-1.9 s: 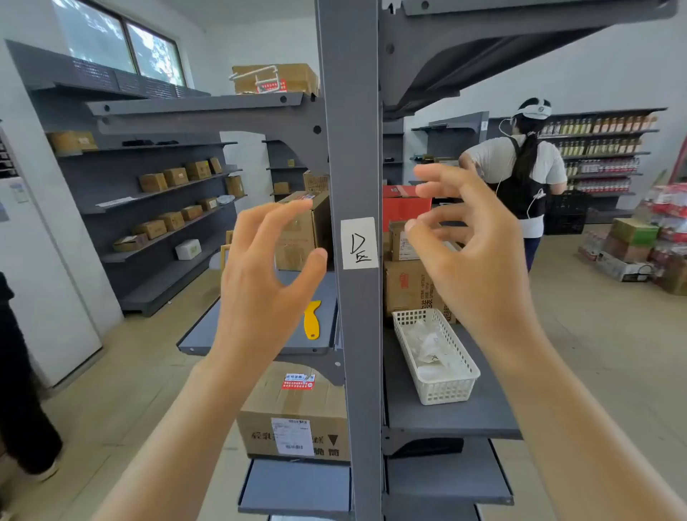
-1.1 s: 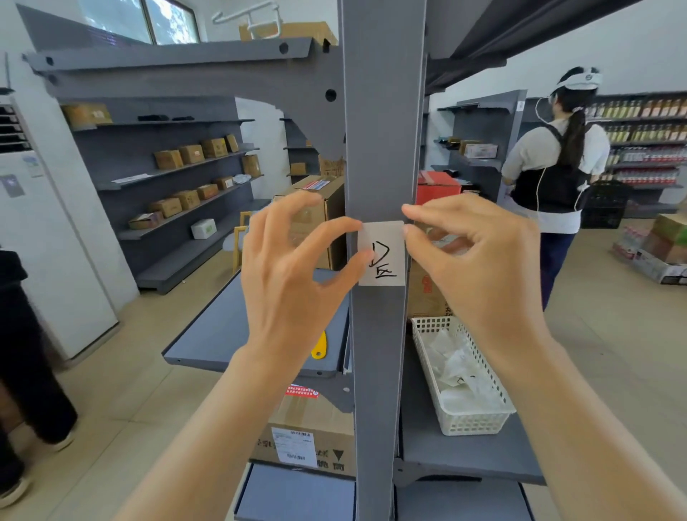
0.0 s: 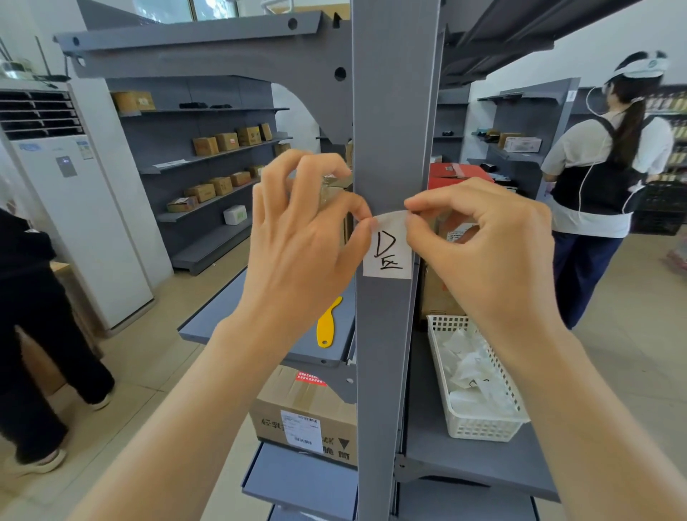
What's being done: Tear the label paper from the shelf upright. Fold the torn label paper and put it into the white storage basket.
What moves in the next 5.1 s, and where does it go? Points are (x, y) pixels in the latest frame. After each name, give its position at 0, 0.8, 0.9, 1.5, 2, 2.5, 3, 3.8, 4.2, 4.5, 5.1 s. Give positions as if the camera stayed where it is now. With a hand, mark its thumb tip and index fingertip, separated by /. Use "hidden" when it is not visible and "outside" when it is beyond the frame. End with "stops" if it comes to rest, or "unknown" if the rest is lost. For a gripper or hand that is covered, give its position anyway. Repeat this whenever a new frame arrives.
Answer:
white paper label marked D区: (388, 246) (345, 239) (337, 239) (409, 246) (459, 291) (514, 260) (528, 281) (484, 331) hidden hidden hidden
left hand: (370, 218)/(356, 222) (322, 202)/(318, 196) (314, 203)/(305, 183) (394, 257)/(410, 223) (453, 272)/(468, 267) (507, 263)/(521, 275) (516, 269)/(532, 280) (475, 331)/(486, 326) (502, 320)/(513, 312) (484, 293)/(496, 289) (244, 266)/(253, 246)
right hand: (415, 214)/(409, 198) (368, 242)/(381, 224) (364, 239)/(372, 224) (410, 266)/(410, 228) (470, 267)/(462, 255) (513, 274)/(503, 267) (537, 276)/(530, 269) (516, 320)/(497, 314) (538, 315)/(522, 302) (511, 258)/(516, 242) (277, 261)/(267, 249)

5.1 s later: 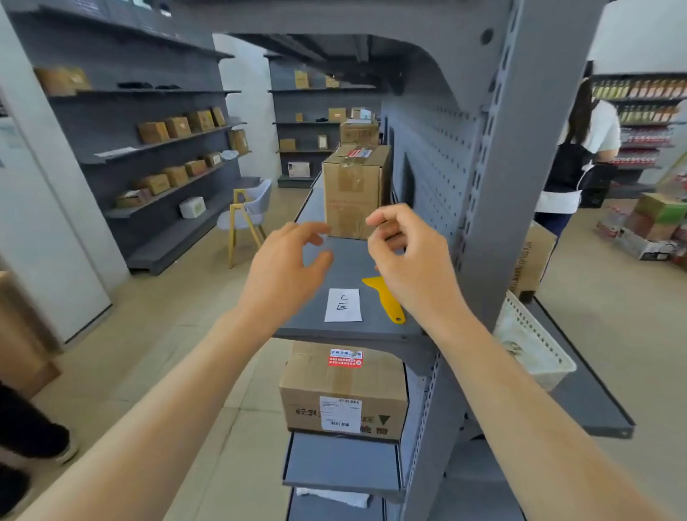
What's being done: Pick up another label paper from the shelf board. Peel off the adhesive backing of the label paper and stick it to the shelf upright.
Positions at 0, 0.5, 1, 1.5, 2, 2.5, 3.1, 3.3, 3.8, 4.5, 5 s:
white paper label marked C区: (343, 305) (345, 305) (332, 294) (328, 256) (355, 257) (368, 254) (384, 251) (384, 235) (379, 238) (356, 178) (423, 202)
translucent white backing paper: hidden hidden hidden hidden hidden hidden hidden hidden hidden (414, 193) (541, 259)
left hand: (325, 248)/(328, 226) (349, 308)/(336, 279) (345, 279)/(338, 262) (339, 218)/(344, 188) (373, 215)/(386, 167) (411, 204)/(414, 194) (396, 197)/(405, 193) (390, 197)/(395, 186) (387, 189)/(394, 182) (308, 177)/(330, 177) (369, 189)/(386, 195)
right hand: (378, 238)/(367, 226) (348, 287)/(352, 278) (338, 278)/(346, 275) (367, 221)/(356, 237) (397, 223)/(388, 238) (406, 210)/(390, 224) (406, 200)/(391, 207) (408, 201)/(389, 207) (403, 193)/(385, 205) (462, 205)/(451, 217) (607, 230)/(586, 240)

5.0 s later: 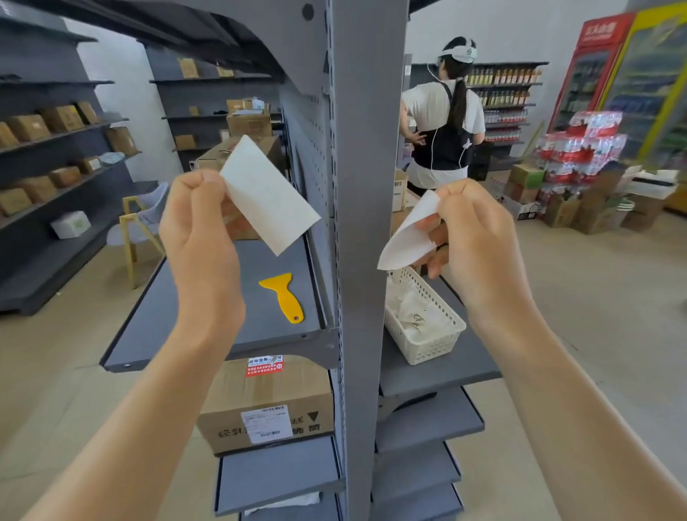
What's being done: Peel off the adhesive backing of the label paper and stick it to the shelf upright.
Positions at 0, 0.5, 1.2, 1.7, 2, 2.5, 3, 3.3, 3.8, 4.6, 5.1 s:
white paper label marked C区: (267, 196) (449, 248) (460, 252) (459, 247) (474, 245) (469, 238) (383, 185) (370, 194) (366, 191) stops
translucent white backing paper: (409, 236) (449, 244) (465, 306) (474, 338) stops
left hand: (213, 186)/(228, 192) (419, 205)/(425, 216) (441, 235)/(441, 240) (440, 227)/(440, 231) (463, 207)/(466, 210) (445, 177)/(461, 172) (357, 158)/(359, 180) (341, 169)/(343, 189) (340, 165)/(338, 194) (346, 152)/(327, 189) (363, 232)/(327, 228)
right hand: (445, 204)/(427, 215) (488, 222)/(480, 236) (433, 285)/(439, 293) (443, 262)/(445, 263) (446, 239)/(442, 240) (457, 201)/(464, 211) (402, 157)/(406, 171) (387, 161)/(386, 177) (384, 159)/(387, 178) (375, 147)/(390, 178) (364, 220)/(393, 229)

